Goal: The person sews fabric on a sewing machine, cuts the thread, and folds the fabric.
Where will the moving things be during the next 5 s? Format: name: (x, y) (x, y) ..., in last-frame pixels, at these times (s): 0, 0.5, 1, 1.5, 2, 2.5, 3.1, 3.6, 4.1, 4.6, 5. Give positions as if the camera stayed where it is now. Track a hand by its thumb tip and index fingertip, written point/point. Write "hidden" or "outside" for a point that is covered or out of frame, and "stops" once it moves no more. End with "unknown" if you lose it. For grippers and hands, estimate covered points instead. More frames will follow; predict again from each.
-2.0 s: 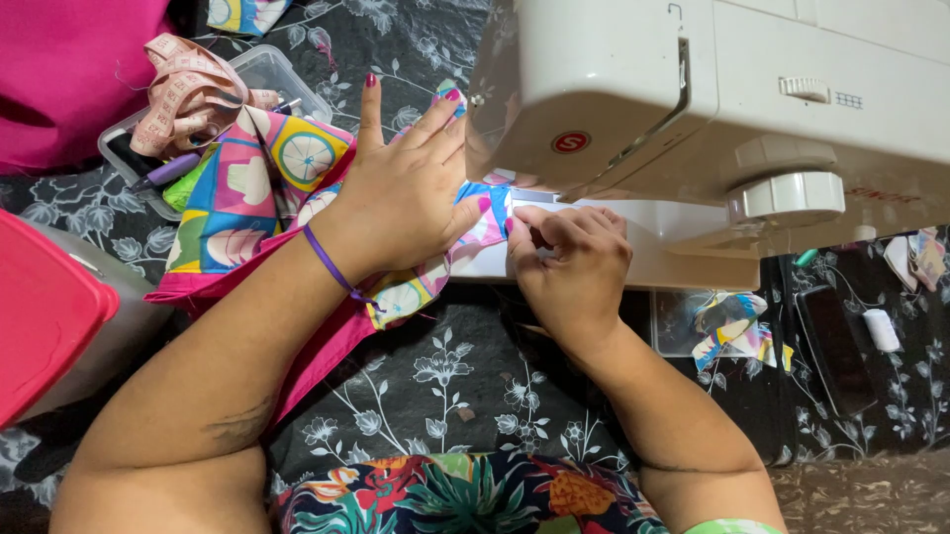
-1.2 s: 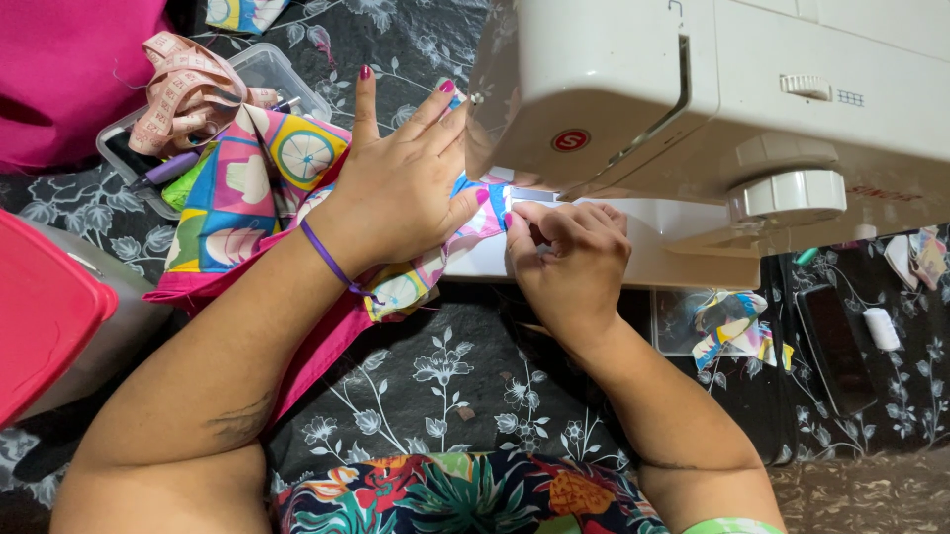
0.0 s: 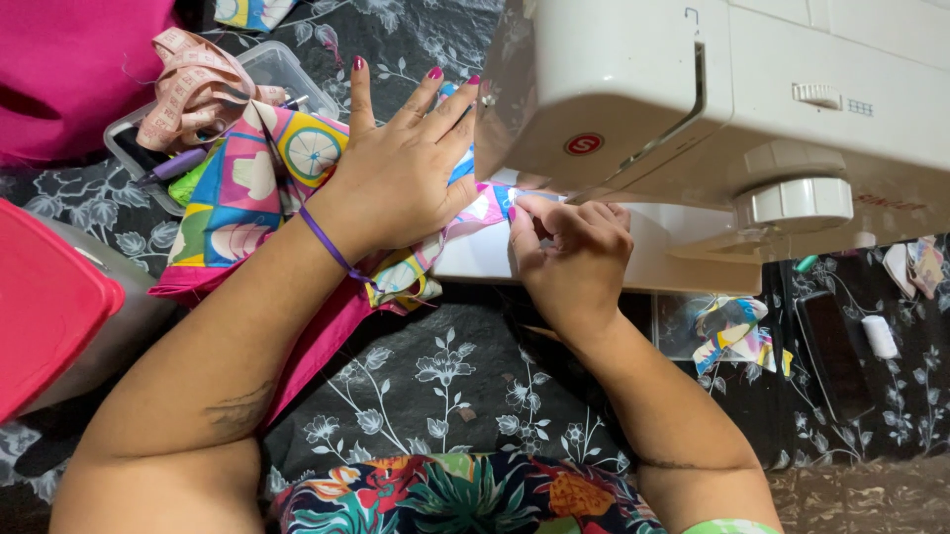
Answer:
teacup-print fabric piece with pink panel: (309, 208) (306, 205) (306, 206) (309, 203) (319, 190) (314, 189) (315, 188) (317, 189) (317, 192) (334, 193) (344, 200)
left hand: (478, 179)/(474, 111) (461, 170)/(460, 177) (458, 167)/(458, 175) (456, 163)/(462, 163) (462, 160)/(451, 169) (442, 166)/(443, 168) (439, 165)/(445, 151) (435, 160)/(440, 152) (444, 152)/(436, 156) (490, 262)/(466, 122) (454, 273)/(457, 252)
right hand: (523, 208)/(521, 210) (523, 207)/(519, 203) (523, 199)/(522, 206) (530, 213)/(531, 214) (699, 283)/(696, 306) (719, 281)/(782, 254) (721, 277)/(777, 255) (728, 277)/(756, 254) (726, 275)/(754, 251) (609, 201)/(635, 167) (570, 125)/(560, 114)

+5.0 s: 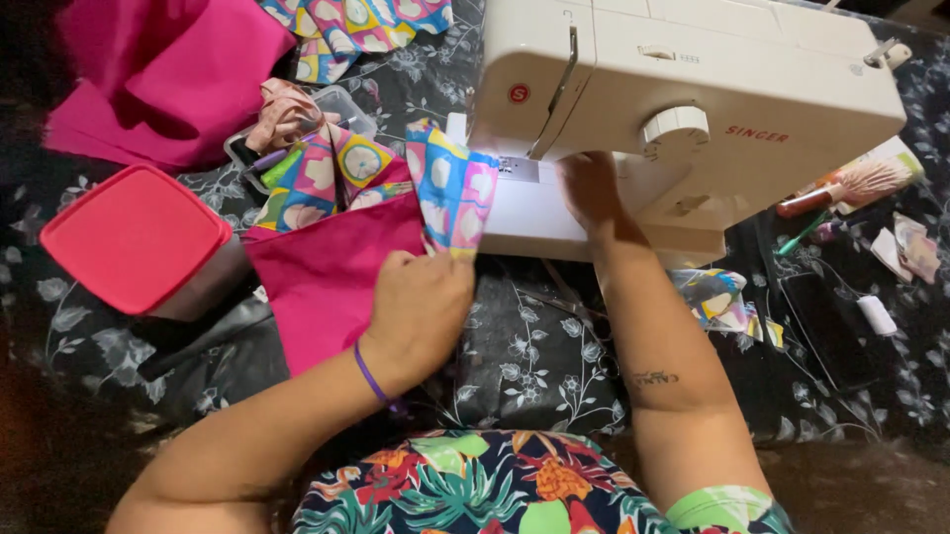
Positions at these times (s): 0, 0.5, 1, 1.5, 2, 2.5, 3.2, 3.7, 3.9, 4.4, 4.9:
teacup-print fabric piece with pink panel: (371, 223) (438, 280) (422, 279) (407, 263) (400, 279) (405, 277) (432, 279) (432, 285) (441, 290) (453, 320) (466, 300)
left hand: (461, 282)/(464, 265) (482, 270)/(489, 236) (411, 287)/(383, 283) (343, 241)/(340, 236) (346, 255)/(344, 237) (366, 309)/(375, 293) (416, 345)/(415, 334) (340, 287)/(338, 287) (353, 302)/(350, 301) (403, 379)/(404, 374) (417, 301)/(418, 298)
right hand: (566, 168)/(558, 160) (581, 147)/(574, 132) (583, 163)/(598, 166) (569, 144)/(570, 148) (569, 142)/(572, 147) (573, 139)/(574, 140) (579, 148)/(573, 157) (575, 164)/(579, 176) (549, 199)/(549, 198) (547, 249)/(565, 256) (532, 342)/(527, 336)

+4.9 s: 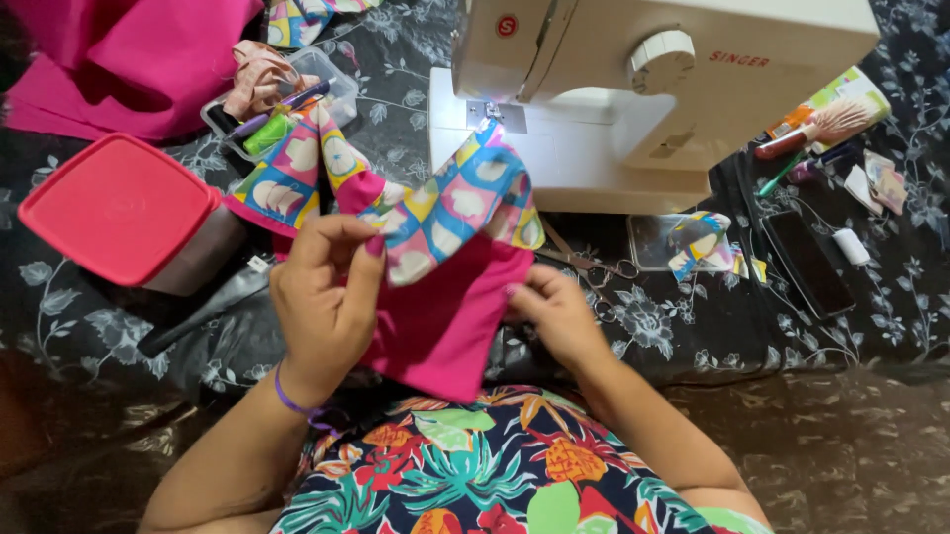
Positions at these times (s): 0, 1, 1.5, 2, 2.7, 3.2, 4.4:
teacup-print fabric piece with pink panel: (430, 245) (481, 257) (474, 233) (471, 230) (474, 229) (475, 231) (498, 234)
left hand: (375, 235)/(376, 233) (454, 154)/(446, 153) (464, 144)/(459, 131) (455, 148)/(450, 151) (460, 152)/(454, 151) (462, 166)/(461, 134) (482, 174)/(469, 133)
right hand: (502, 289)/(497, 283) (476, 175)/(506, 135) (469, 209)/(490, 138) (467, 208)/(481, 150) (474, 217)/(480, 150) (472, 223)/(480, 151) (541, 160)/(532, 151)

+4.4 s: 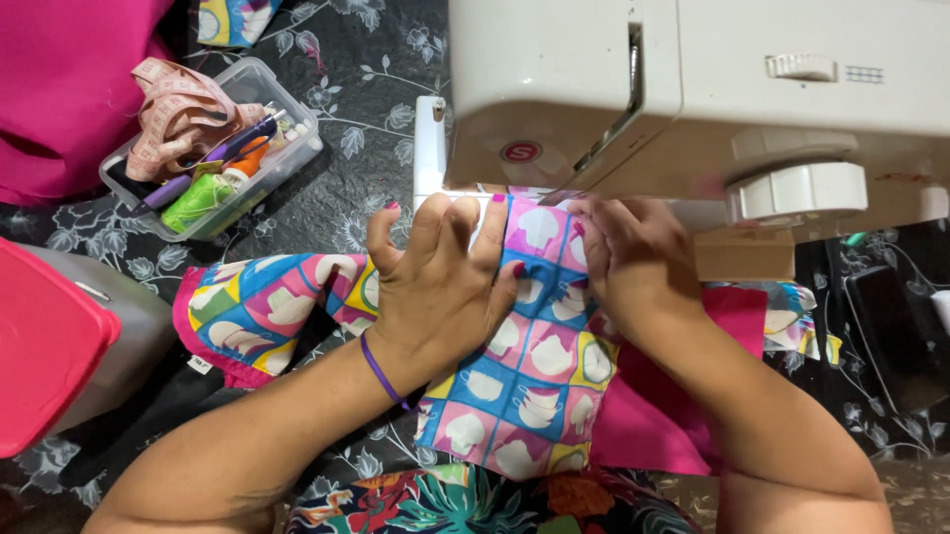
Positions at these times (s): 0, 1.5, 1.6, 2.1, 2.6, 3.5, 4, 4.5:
teacup-print fabric piece with pink panel: (527, 334) (531, 318) (532, 318) (536, 318) (538, 315) (544, 311) (553, 316) (553, 322)
left hand: (511, 265)/(495, 207) (534, 247)/(508, 170) (533, 245)/(506, 168) (535, 243)/(506, 170) (540, 243)/(510, 166) (544, 240)/(518, 167) (548, 249)/(521, 194) (519, 247)/(528, 239)
right hand: (589, 223)/(577, 208) (611, 205)/(607, 208) (608, 213)/(606, 215) (604, 222)/(604, 225) (604, 224)/(607, 227) (594, 187)/(605, 195) (593, 183)/(609, 192) (742, 180)/(851, 174)

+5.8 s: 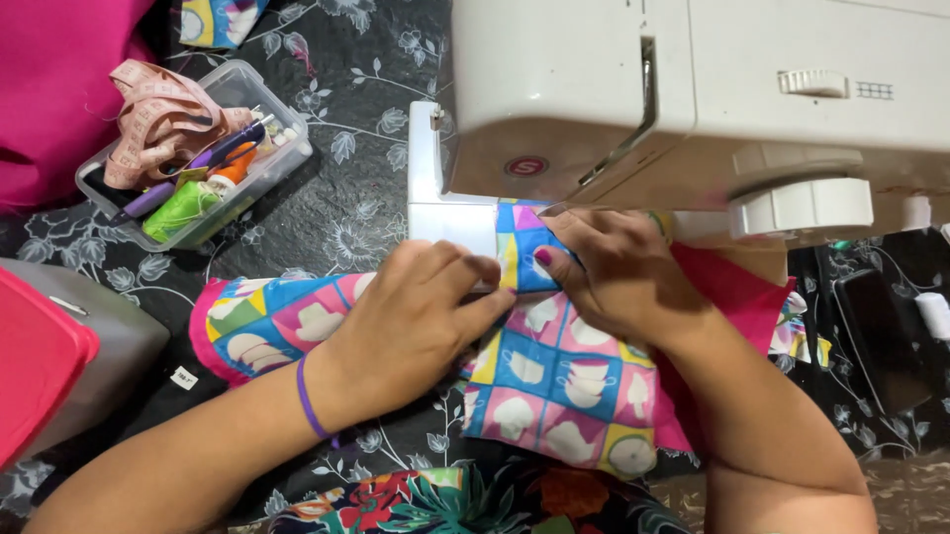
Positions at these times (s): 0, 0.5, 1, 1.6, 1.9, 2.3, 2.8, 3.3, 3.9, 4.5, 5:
left hand: (488, 308)/(509, 289) (495, 289)/(501, 285) (497, 293)/(497, 288) (513, 297)/(506, 300) (510, 301)/(508, 307) (505, 307)/(501, 313) (508, 307)/(506, 310) (508, 309)/(504, 309) (501, 303)/(507, 301) (502, 299)/(509, 295) (497, 306)/(517, 280)
right hand: (546, 252)/(541, 226) (543, 260)/(541, 224) (529, 289)/(514, 254) (534, 283)/(512, 244) (532, 284)/(515, 249) (529, 288)/(514, 242) (531, 289)/(519, 226) (531, 294)/(526, 222) (526, 305)/(542, 224) (532, 298)/(531, 240) (523, 279)/(539, 255)

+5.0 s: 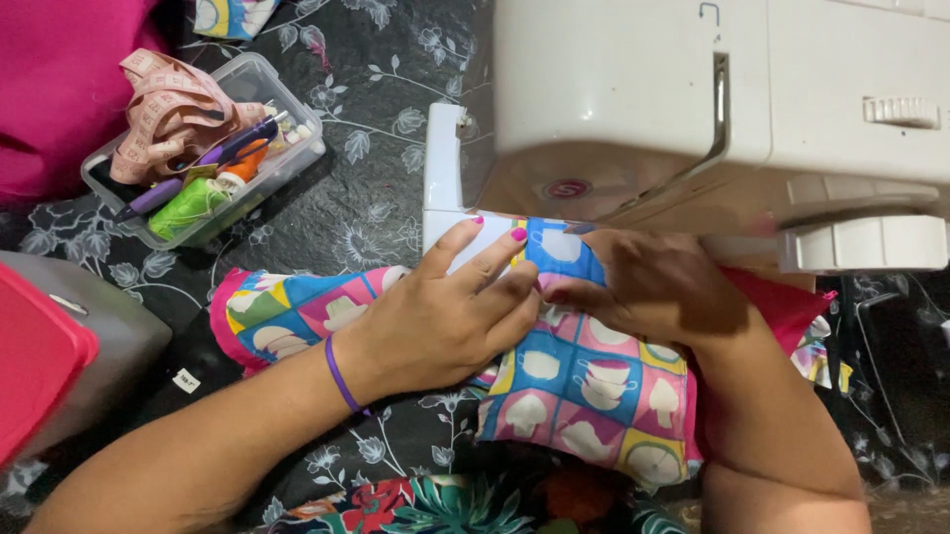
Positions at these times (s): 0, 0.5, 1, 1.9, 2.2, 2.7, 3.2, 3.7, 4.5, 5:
teacup-print fabric piece with pink panel: (552, 326) (546, 327) (546, 318) (547, 314) (547, 314) (547, 311) (552, 309) (551, 310) (562, 312) (551, 307)
left hand: (515, 318)/(535, 291) (507, 319)/(537, 283) (508, 311)/(522, 287) (512, 307)/(534, 277) (514, 311)/(534, 276) (514, 309)/(536, 263) (529, 314)/(528, 311) (524, 329)/(521, 317) (532, 330)/(549, 311) (534, 325)/(525, 326)
right hand: (541, 290)/(556, 264) (530, 385)/(548, 254) (535, 353)/(557, 241) (548, 346)/(564, 238) (550, 346)/(567, 239) (545, 341)/(555, 237) (556, 328)/(566, 223) (551, 333)/(564, 228) (598, 279)/(597, 234) (526, 303)/(557, 207)

